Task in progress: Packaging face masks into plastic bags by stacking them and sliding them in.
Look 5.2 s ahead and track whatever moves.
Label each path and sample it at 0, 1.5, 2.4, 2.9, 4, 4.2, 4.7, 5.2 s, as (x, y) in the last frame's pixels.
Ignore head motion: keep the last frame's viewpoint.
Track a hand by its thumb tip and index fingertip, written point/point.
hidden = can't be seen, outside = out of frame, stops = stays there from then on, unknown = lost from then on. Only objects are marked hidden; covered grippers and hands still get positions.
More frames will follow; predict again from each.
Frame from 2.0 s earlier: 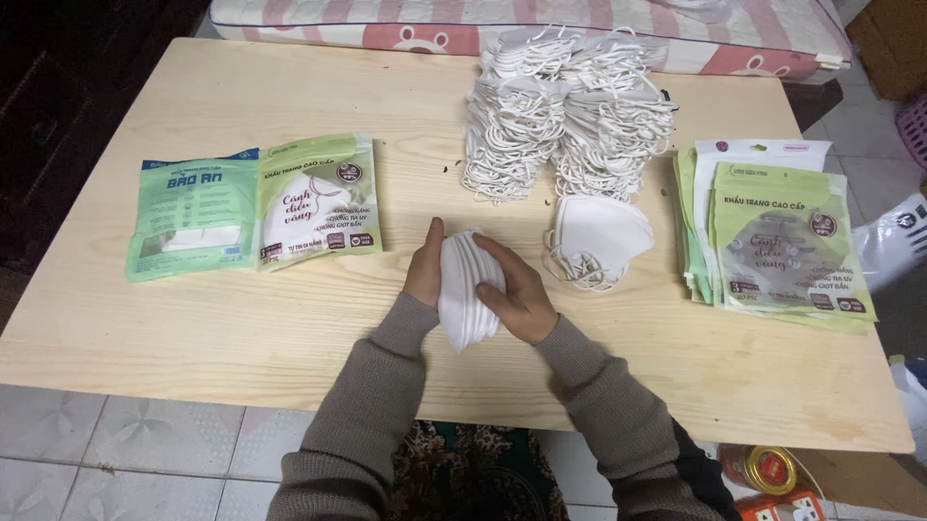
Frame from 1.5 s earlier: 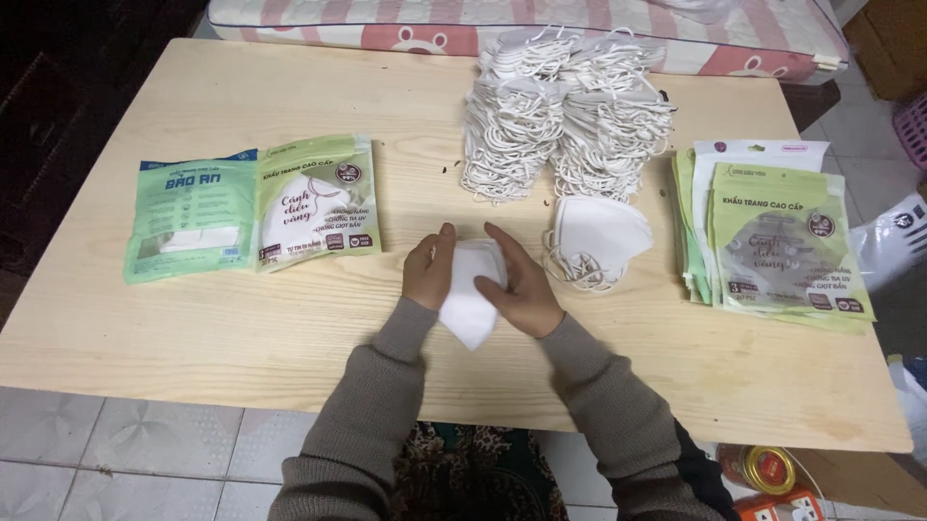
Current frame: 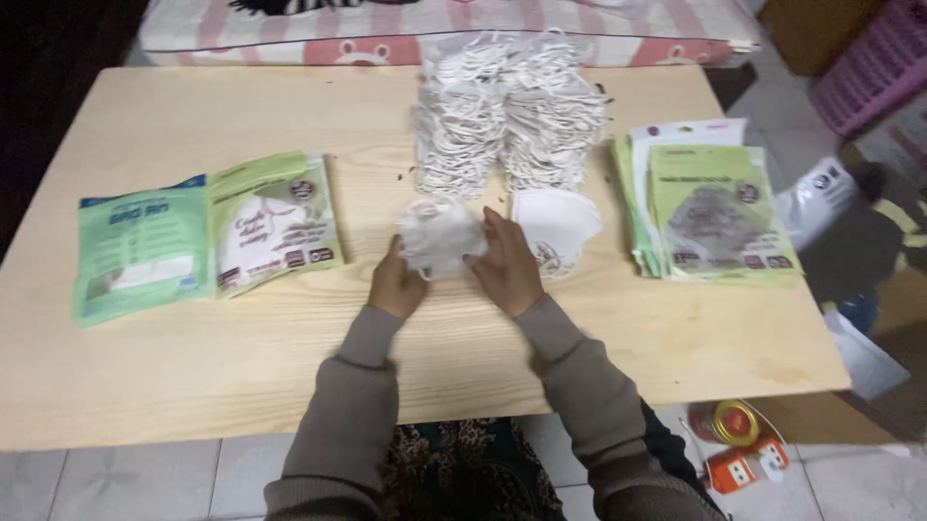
stack of white face masks: (439, 237) (420, 257) (406, 367) (577, 302) (582, 304) (572, 312) (514, 334) (498, 350)
light green plastic mask bag: (720, 211) (719, 201) (447, 317) (447, 323) (429, 330) (418, 323) stops
left hand: (422, 271)/(421, 239) (416, 282)/(405, 264) (384, 400)/(385, 387) (486, 399)/(463, 341) (474, 357)/(473, 300) (465, 352)/(457, 315) (458, 343)/(451, 322) (470, 356)/(459, 316)
right hand: (467, 257)/(486, 209) (714, 252)/(737, 252) (444, 376)/(416, 326) (568, 316)/(577, 283) (575, 321)/(585, 284) (571, 329)/(576, 287) (522, 356)/(516, 343) (489, 367)/(486, 355)

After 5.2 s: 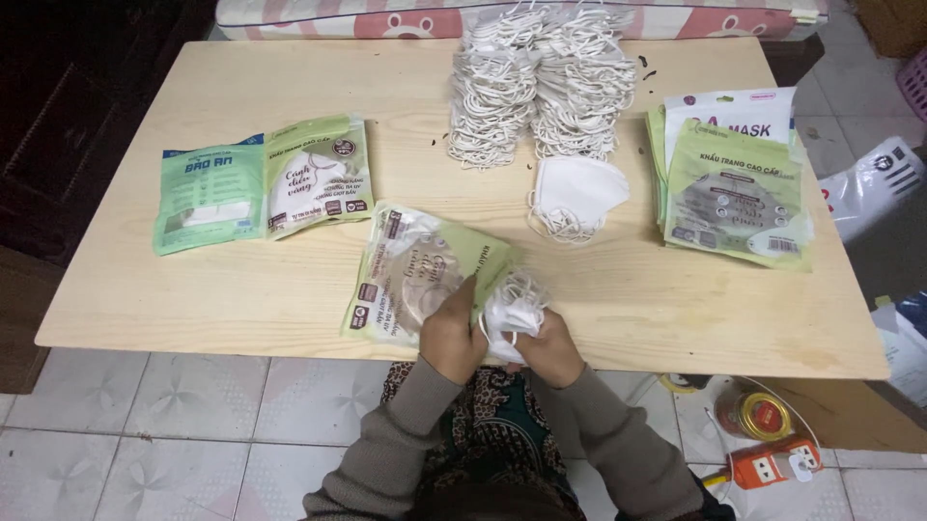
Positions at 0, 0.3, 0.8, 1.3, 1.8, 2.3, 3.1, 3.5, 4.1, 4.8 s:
stack of white face masks: (513, 314) (511, 321) (507, 327) (473, 324) (480, 344) (433, 297) (474, 323) (477, 332) (479, 326) (242, 265)
light green plastic mask bag: (430, 278) (425, 285) (432, 294) (489, 319) (503, 343) (436, 284) (476, 315) (479, 319) (475, 313) (229, 249)
left hand: (483, 314)/(476, 277) (486, 313)/(486, 287) (495, 320)/(499, 296) (551, 369)/(564, 337) (459, 355)/(463, 333) (399, 347)/(409, 307) (499, 345)/(467, 288) (455, 329)/(433, 286) (499, 395)/(488, 327) (218, 321)/(201, 285)
right hand: (502, 329)/(501, 319) (495, 328)/(492, 319) (505, 311)/(497, 309) (515, 313)/(504, 312) (538, 294)/(530, 285) (593, 258)/(590, 254) (492, 305)/(474, 288) (517, 307)/(510, 288) (521, 336)/(529, 296) (507, 326)/(507, 302)

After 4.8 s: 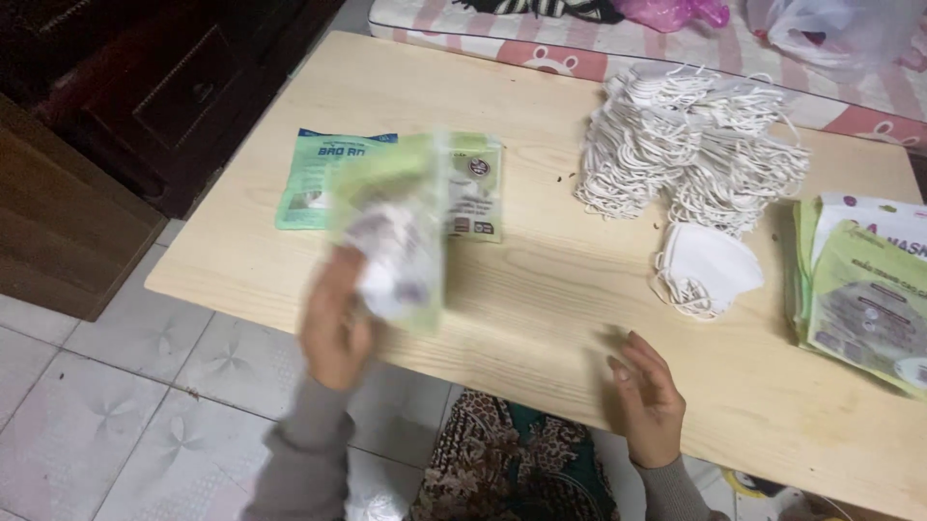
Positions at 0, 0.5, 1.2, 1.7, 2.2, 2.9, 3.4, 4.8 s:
stack of white face masks: (391, 253) (329, 181) stops
light green plastic mask bag: (388, 236) (328, 174) (337, 174) stops
white face mask: (710, 265) (710, 265) (710, 265) (710, 265) (705, 257) (709, 256) (640, 283) hidden
white face mask: hidden hidden hidden hidden hidden hidden (725, 250) (622, 283)
left hand: (352, 301)/(354, 264) (307, 226)/(331, 189) (434, 250)/(435, 202) (611, 264)/(611, 243) (595, 251)/(602, 240) (596, 254)/(605, 246) (605, 256)/(612, 249) (586, 248)/(598, 248)
right hand: (618, 375)/(622, 350) (580, 361)/(579, 340) (657, 288)/(669, 273) (677, 260)/(714, 240) (690, 267)/(726, 242) (733, 257)/(727, 243) (651, 269)/(655, 254) (644, 266)/(649, 258)

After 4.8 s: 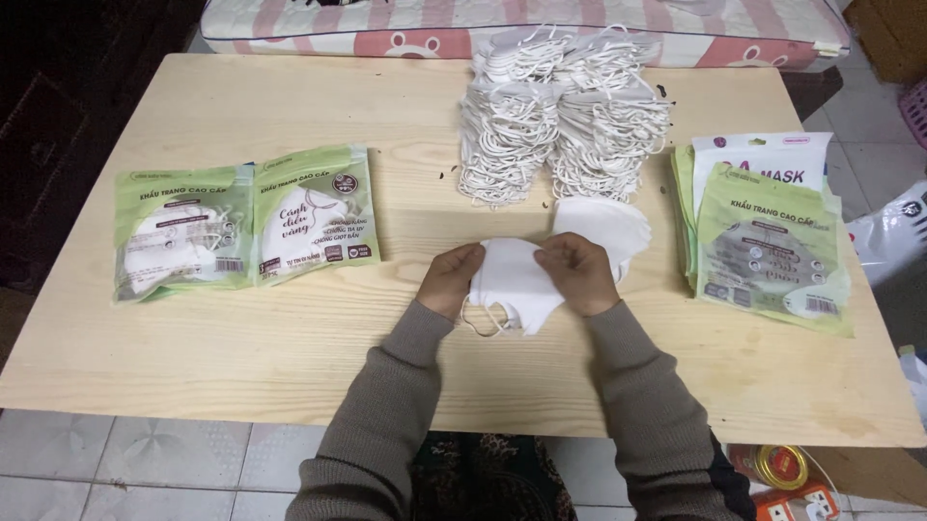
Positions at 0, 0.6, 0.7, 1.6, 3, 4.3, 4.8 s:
white face mask: (514, 282) (516, 282) (517, 281) (482, 276) hidden hidden hidden
white face mask: (604, 227) (604, 227) (604, 227) (531, 274) (515, 283) hidden hidden
white face mask: hidden hidden hidden (605, 224) (586, 237) (511, 282) (509, 284)
right hand: (539, 255)/(542, 245) (552, 241)/(553, 233) (594, 223)/(592, 217) (553, 250)/(558, 237) (589, 241)/(621, 208) (533, 254)/(535, 245) (528, 258)/(528, 250)

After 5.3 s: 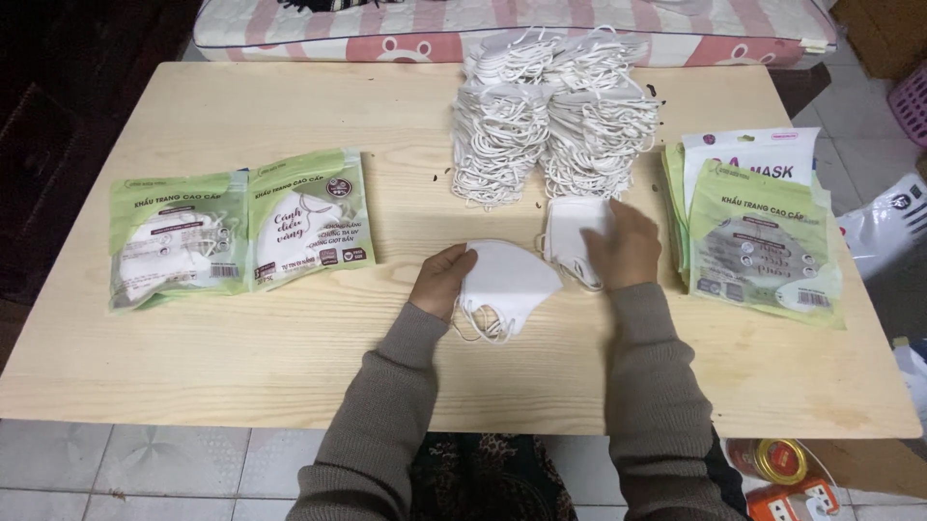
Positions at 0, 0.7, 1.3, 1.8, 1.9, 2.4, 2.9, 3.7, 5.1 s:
white face mask: (577, 234) (547, 256) (503, 281) (509, 282) (508, 281) (494, 280) hidden hidden hidden
white face mask: hidden (595, 222) (595, 222) (574, 232) (575, 231) (553, 255) (507, 287) (501, 277) hidden
white face mask: hidden hidden hidden hidden hidden hidden (595, 229) (579, 231) (522, 281)
right hand: (586, 229)/(608, 200) (563, 232)/(567, 221) (520, 256)/(519, 249) (578, 236)/(602, 207) (580, 236)/(603, 208) (572, 229)/(576, 223) (522, 261)/(521, 253) (580, 235)/(615, 199) (537, 254)/(537, 239)

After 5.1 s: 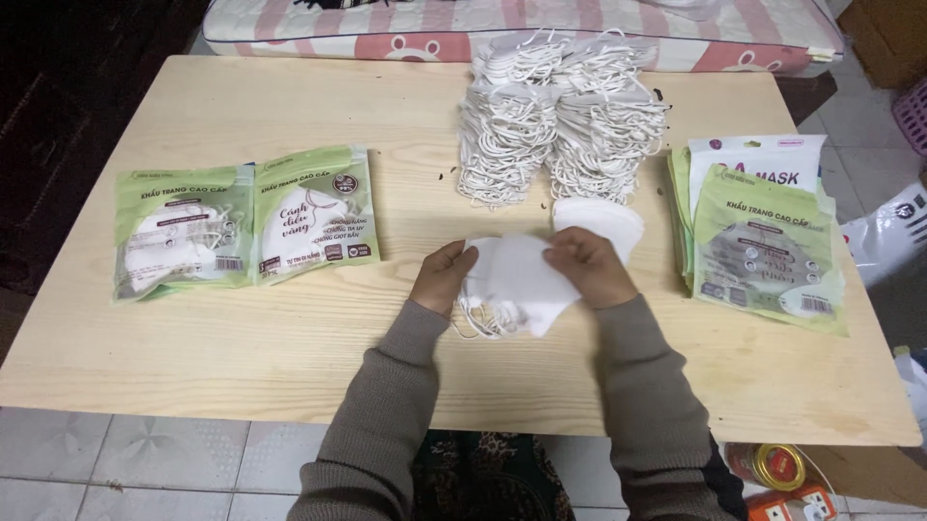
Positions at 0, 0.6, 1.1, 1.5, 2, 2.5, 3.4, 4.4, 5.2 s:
white face mask: (600, 223) (600, 223) (578, 231) (588, 232) (503, 279) (503, 279) (507, 277) (488, 276) hidden
white face mask: hidden hidden hidden hidden (597, 231) (597, 231) (582, 229) (541, 254) (509, 276)
right hand: (541, 254)/(541, 239) (524, 261)/(526, 256) (581, 235)/(614, 202) (610, 210)/(619, 207) (511, 253)/(519, 253) (511, 253)/(520, 253) (590, 230)/(632, 200) (580, 223)/(589, 212) (569, 227)/(569, 224)

